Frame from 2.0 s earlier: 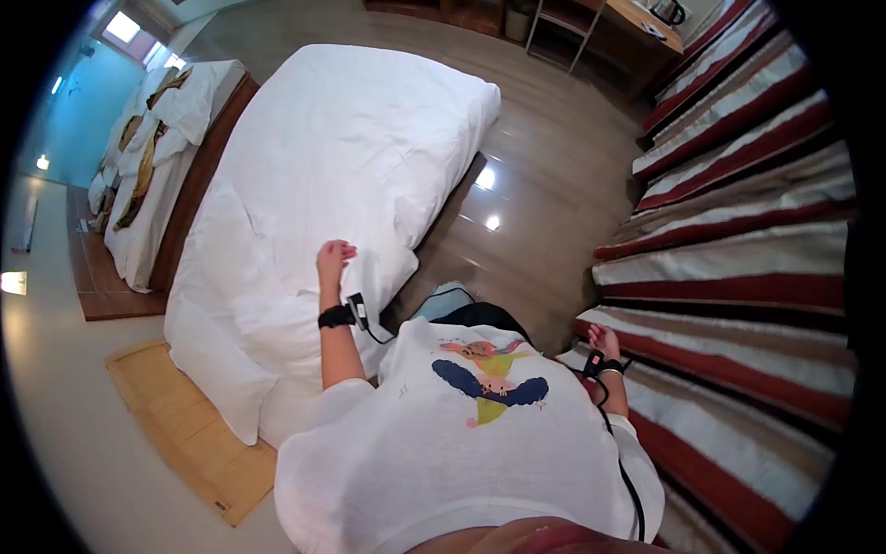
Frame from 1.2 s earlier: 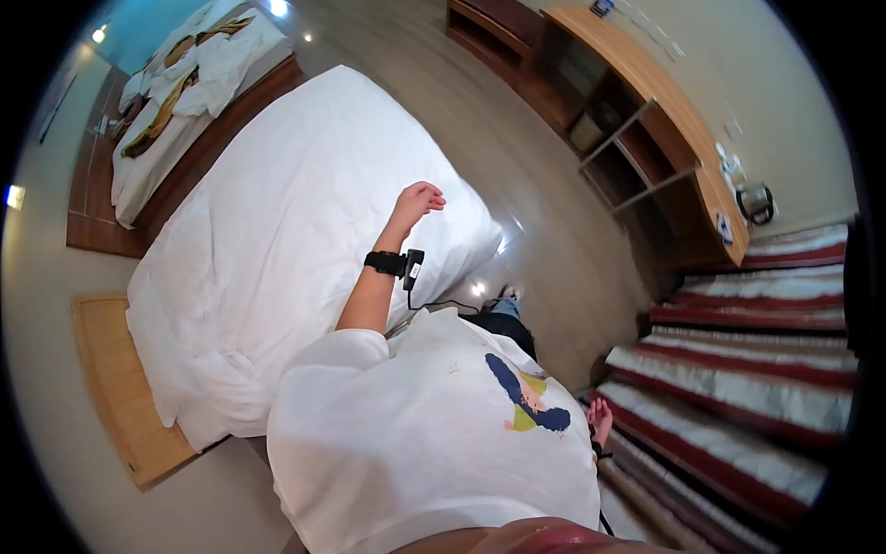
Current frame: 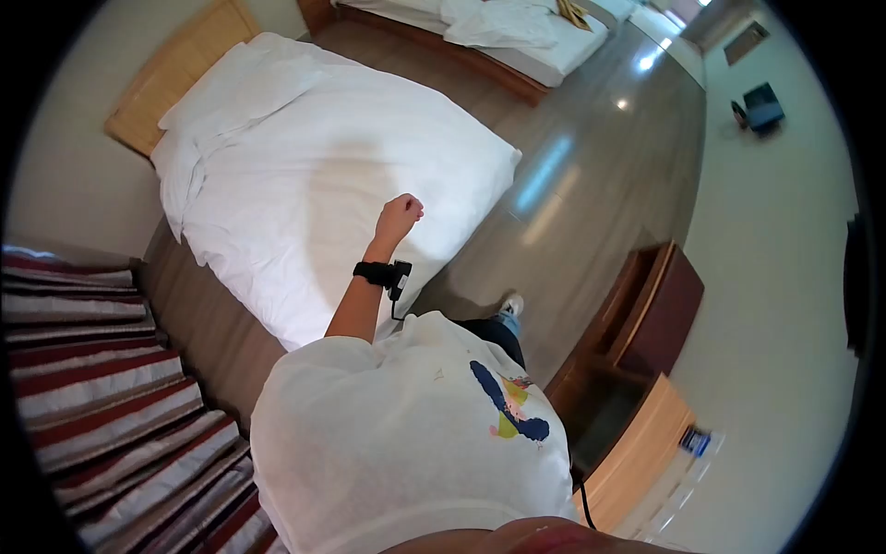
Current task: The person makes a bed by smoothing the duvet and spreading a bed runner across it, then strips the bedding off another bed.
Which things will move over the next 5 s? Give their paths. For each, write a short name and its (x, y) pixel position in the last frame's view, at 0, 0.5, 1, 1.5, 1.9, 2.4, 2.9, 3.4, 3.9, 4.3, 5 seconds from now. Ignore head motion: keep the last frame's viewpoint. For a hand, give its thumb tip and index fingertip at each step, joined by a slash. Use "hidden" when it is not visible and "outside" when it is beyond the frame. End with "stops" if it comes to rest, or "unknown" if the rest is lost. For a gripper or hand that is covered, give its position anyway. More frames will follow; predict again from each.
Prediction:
white duvet: (325, 173) (325, 173) (325, 173) (325, 173) (357, 197) (365, 188) (381, 170) (341, 170) (358, 190) (372, 178) (310, 215)
left hand: (416, 199)/(419, 204) (394, 173)/(394, 178) (379, 268)/(382, 266) (501, 224)/(503, 224) (498, 203)/(499, 201) (499, 205)/(500, 203) (524, 152)/(525, 155) (494, 200)/(494, 203) (495, 190)/(496, 201) (535, 197)/(532, 200) (440, 75)/(436, 78)
right hand: (561, 442)/(556, 438) (643, 245)/(637, 246) (544, 100)/(542, 104) (440, 110)/(441, 110) (433, 133)/(439, 137) (431, 130)/(433, 127) (446, 82)/(451, 77) (447, 95)/(451, 96) (485, 103)/(487, 105) (487, 116)/(488, 118) outside

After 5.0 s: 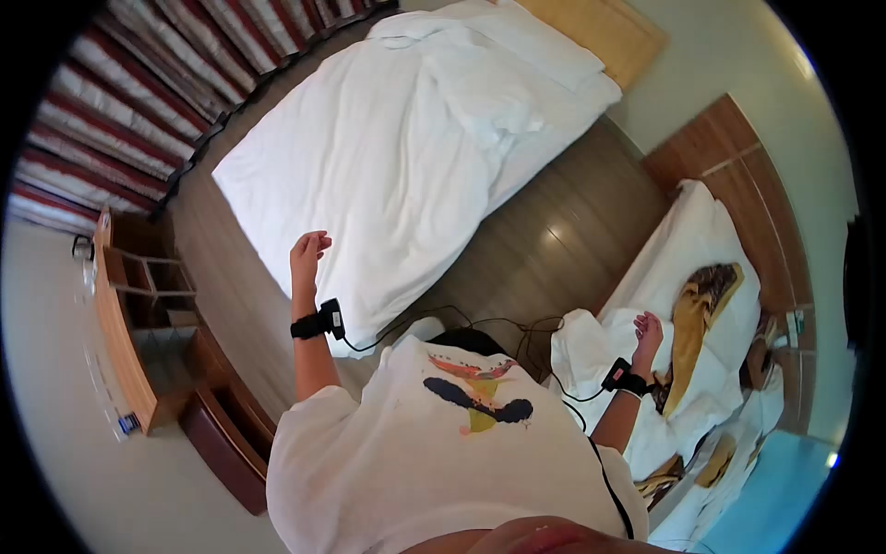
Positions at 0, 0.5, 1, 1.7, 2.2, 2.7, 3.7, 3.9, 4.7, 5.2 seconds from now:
white duvet: (381, 166) (381, 166) (381, 166) (378, 165) (389, 159) (453, 154) (423, 161) (422, 171) (427, 151) (421, 174)
left hand: (315, 232)/(324, 232) (395, 164)/(400, 165) (438, 124)/(439, 125) (535, 232)/(537, 229) (564, 175)/(565, 175) (600, 161)/(599, 163) (564, 171)/(556, 170) (550, 171)/(537, 165) (558, 114)/(558, 123) (570, 188)/(568, 199)
right hand: (648, 315)/(642, 312) (633, 250)/(629, 251) (590, 161)/(591, 165) (521, 128)/(521, 129) (531, 87)/(533, 88) (629, 122)/(629, 125) (610, 115)/(611, 119) (604, 103)/(605, 108) (596, 97)/(601, 104) (644, 130)/(647, 134)

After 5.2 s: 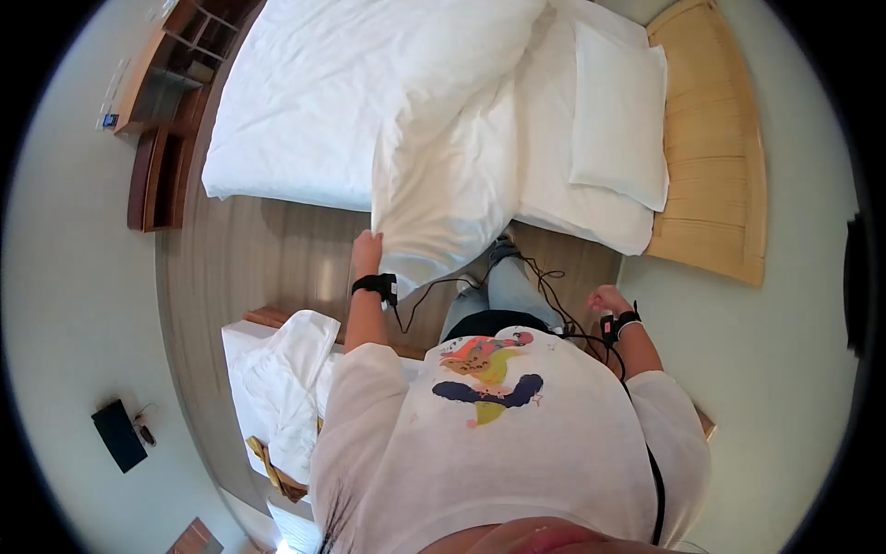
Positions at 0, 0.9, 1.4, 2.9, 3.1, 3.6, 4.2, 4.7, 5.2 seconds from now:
white duvet: (381, 111) (420, 49) (431, 57) (404, 94) (388, 93) stops
left hand: (381, 229)/(372, 236) (447, 233)/(450, 224) (496, 218)/(493, 210) (351, 226)/(337, 220) (360, 248)/(357, 249) (254, 289)/(260, 283) (185, 324)/(188, 318) (103, 293)/(105, 287) (87, 234)/(89, 230)
right hand: (593, 291)/(592, 298) (471, 194)/(464, 199) (540, 102)/(526, 109) (496, 130)/(486, 120) (571, 173)/(569, 174) (532, 151)/(527, 151) (363, 101)/(370, 100) (133, 92)/(135, 93) (142, 124)/(143, 124)

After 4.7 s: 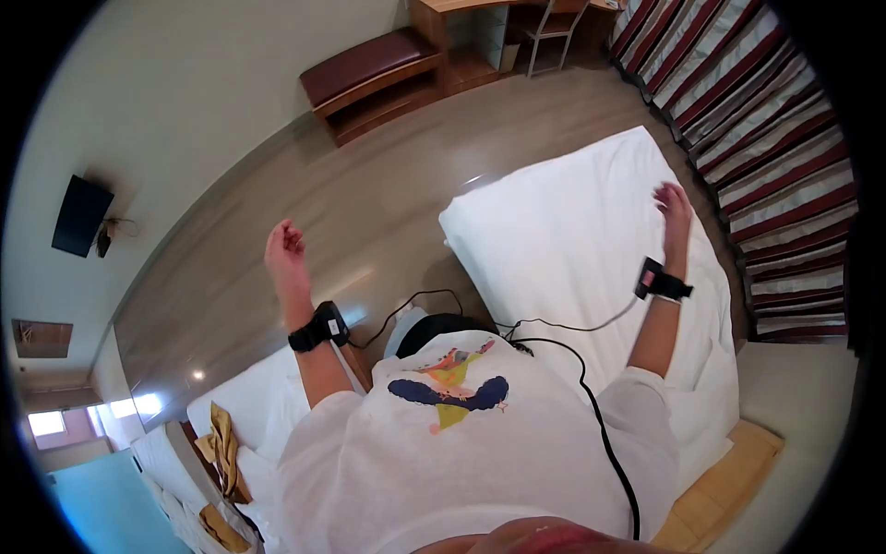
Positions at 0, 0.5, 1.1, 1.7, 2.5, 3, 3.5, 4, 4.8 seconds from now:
white duvet: (595, 263) (595, 263) (595, 263) (595, 263) (595, 263) (623, 262) (616, 315) stops
left hand: (277, 232)/(287, 225) (319, 74)/(326, 74) outside (637, 30)/(639, 34) (673, 138)/(671, 140) (627, 148)/(622, 150) (615, 141)/(610, 142) (660, 96)/(659, 100) (666, 44)/(667, 48)
right hand: (663, 181)/(655, 175) (575, 158)/(570, 154) (640, 142)/(638, 140) (667, 115)/(668, 115) (574, 167)/(574, 169) (528, 179)/(533, 194) (477, 142)/(469, 145) (495, 173)/(487, 184) (675, 158)/(674, 161)

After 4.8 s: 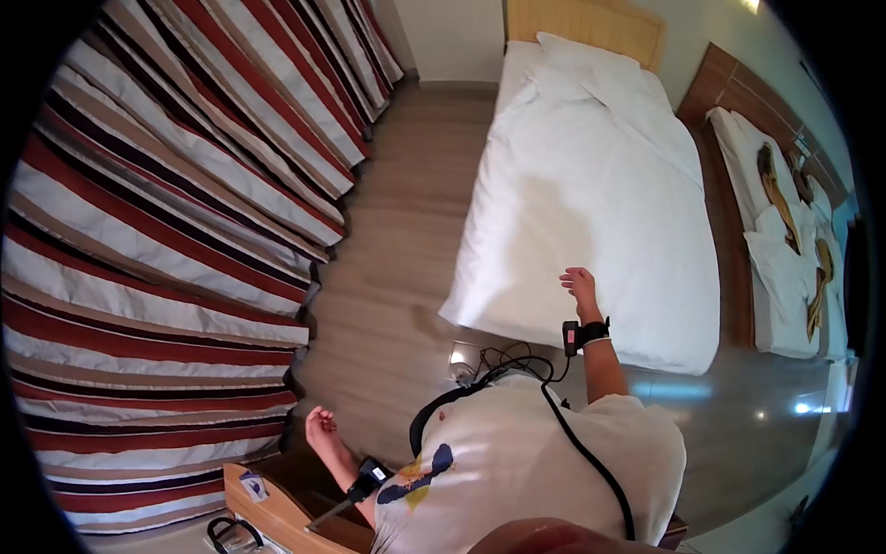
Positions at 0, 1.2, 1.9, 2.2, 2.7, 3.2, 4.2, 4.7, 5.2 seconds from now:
white duvet: (588, 215) (588, 215) (588, 215) (588, 215) (588, 215) (581, 188) (570, 164) (577, 150) (564, 170)
left hand: (313, 412)/(318, 406) (307, 98)/(311, 98) (362, 45)/(366, 47) (422, 35)/(425, 37) (493, 67)/(495, 69) (509, 95)/(514, 94) (492, 76)/(489, 78) (497, 71)/(496, 71) (497, 97)/(502, 97)
right hand: (569, 268)/(566, 267) (475, 148)/(472, 148) (460, 110)/(458, 111) (469, 113)/(468, 115) (521, 118)/(523, 123) (506, 118)/(518, 127) (492, 115)/(492, 128) (532, 82)/(531, 91) (469, 114)/(464, 121)

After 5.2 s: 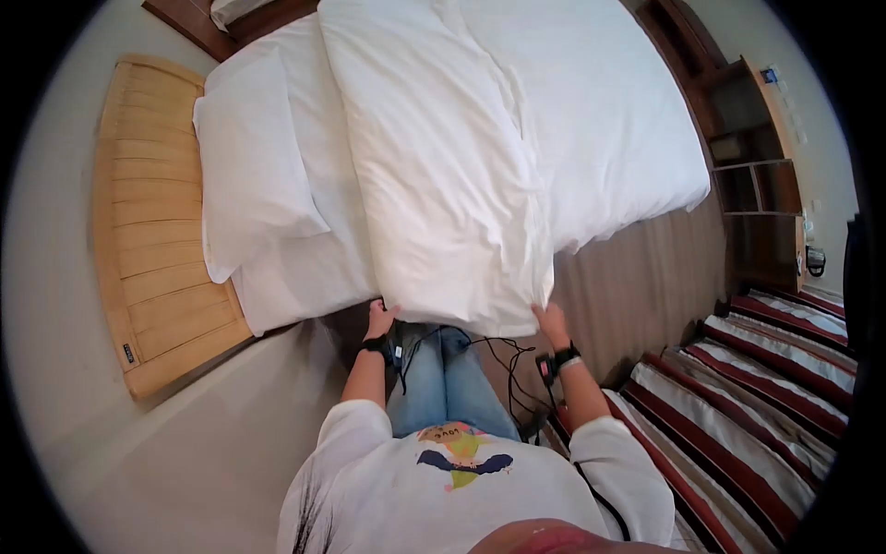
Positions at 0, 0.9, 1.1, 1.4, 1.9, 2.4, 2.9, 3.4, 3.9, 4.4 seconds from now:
white duvet: (505, 145) (484, 142) (490, 156) (487, 157) (502, 123) (502, 123) (481, 124) (466, 135) (493, 100) (493, 100)
left hand: (398, 303)/(381, 298) (385, 306)/(381, 301) (393, 300)/(392, 300) (405, 334)/(393, 322) (397, 273)/(399, 269) (349, 216)/(351, 220) (372, 220)/(368, 228) (315, 228)/(314, 226) (396, 182)/(403, 186) (563, 136)/(569, 141)
right hand: (534, 303)/(540, 305) (567, 291)/(569, 289) (557, 290)/(556, 289) (554, 290)/(560, 290) (534, 307)/(534, 304) (501, 292)/(500, 290) (386, 291)/(414, 277) (364, 295)/(374, 281) (561, 388)/(558, 381) (653, 490)/(657, 484)

